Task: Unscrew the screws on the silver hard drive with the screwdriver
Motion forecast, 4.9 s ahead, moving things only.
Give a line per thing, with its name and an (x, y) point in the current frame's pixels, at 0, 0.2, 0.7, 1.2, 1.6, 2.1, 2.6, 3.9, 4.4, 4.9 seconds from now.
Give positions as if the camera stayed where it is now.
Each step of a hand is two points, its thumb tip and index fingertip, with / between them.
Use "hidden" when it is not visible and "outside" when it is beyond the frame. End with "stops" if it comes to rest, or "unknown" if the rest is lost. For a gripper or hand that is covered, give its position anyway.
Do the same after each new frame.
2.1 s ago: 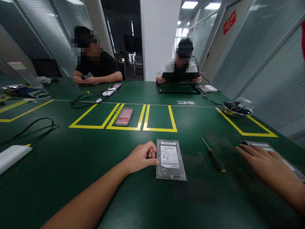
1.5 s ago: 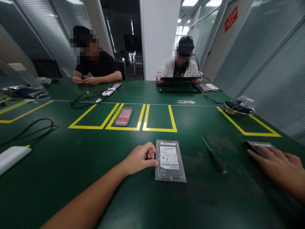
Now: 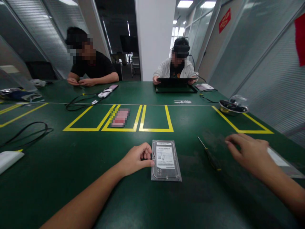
left hand: (155, 164)/(151, 156) (156, 164)/(151, 156) (156, 156)/(151, 159) (166, 171)/(173, 171) (166, 171)/(172, 171) (167, 170)/(169, 171) (168, 164)/(170, 165) (178, 155)/(178, 156) (176, 158)/(176, 158) (175, 162)/(176, 163)
right hand: (228, 141)/(227, 141) (195, 146)/(193, 147) (172, 159)/(173, 162) (172, 169)/(172, 174) (172, 167)/(170, 175) (175, 175)/(171, 179) (173, 181)/(171, 184) (169, 197)/(170, 200) (170, 194)/(169, 200) (171, 195)/(169, 199)

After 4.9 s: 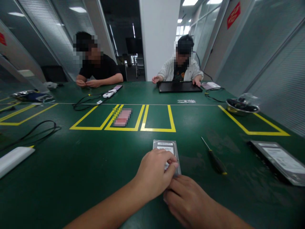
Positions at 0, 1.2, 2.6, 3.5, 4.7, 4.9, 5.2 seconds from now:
black and yellow screwdriver: (214, 158) (206, 145) hidden (204, 144) (194, 145) stops
left hand: (175, 163)/(176, 165) (179, 185)/(179, 164) stops
right hand: (169, 197)/(167, 202) (212, 159)/(210, 154) unknown

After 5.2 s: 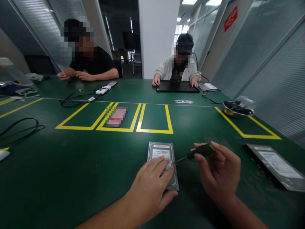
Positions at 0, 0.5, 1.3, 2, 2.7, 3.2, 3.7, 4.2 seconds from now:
black and yellow screwdriver: (196, 153) (214, 147) (213, 144) (212, 142) (194, 146) stops
left hand: (177, 193)/(176, 169) (179, 195)/(176, 170) (182, 161)/(180, 166) (175, 159)/(174, 161) (178, 162)/(176, 164) (177, 161)/(175, 164) (178, 162)/(177, 166) (174, 160)/(174, 166)
right hand: (196, 157)/(212, 144) (210, 148)/(221, 135) (199, 152)/(191, 143) (211, 142)/(222, 138) (196, 148)/(199, 145) stops

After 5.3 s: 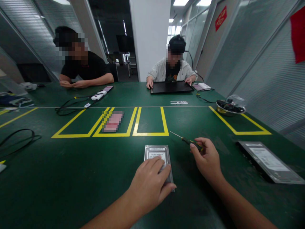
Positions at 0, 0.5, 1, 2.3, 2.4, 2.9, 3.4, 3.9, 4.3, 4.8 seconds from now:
black and yellow screwdriver: (189, 142) (189, 142) (196, 143) (187, 155) (187, 155) (182, 156) (178, 156) (172, 156) (172, 154) (173, 152)
left hand: (174, 187)/(172, 168) (175, 186)/(173, 166) (171, 197)/(171, 168) unknown
right hand: (192, 144)/(195, 140) (192, 144)/(195, 141) (200, 144)/(203, 139) (189, 154)/(193, 143) (189, 154)/(192, 143) (186, 157)/(186, 144) (182, 160)/(178, 146) (174, 160)/(168, 147) (172, 157)/(169, 146) (174, 154)/(172, 146)

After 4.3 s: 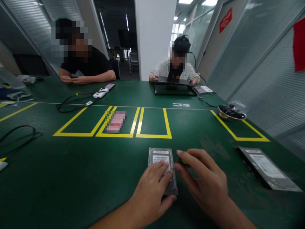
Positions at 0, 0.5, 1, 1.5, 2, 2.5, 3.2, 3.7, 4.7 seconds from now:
right hand: (181, 164)/(178, 153) (183, 162)/(182, 154) (182, 160)/(180, 151) (186, 160)/(183, 150) (188, 159)/(184, 148) (185, 161)/(180, 152) (189, 159)/(184, 147) (189, 159)/(182, 149) (187, 162)/(188, 153)

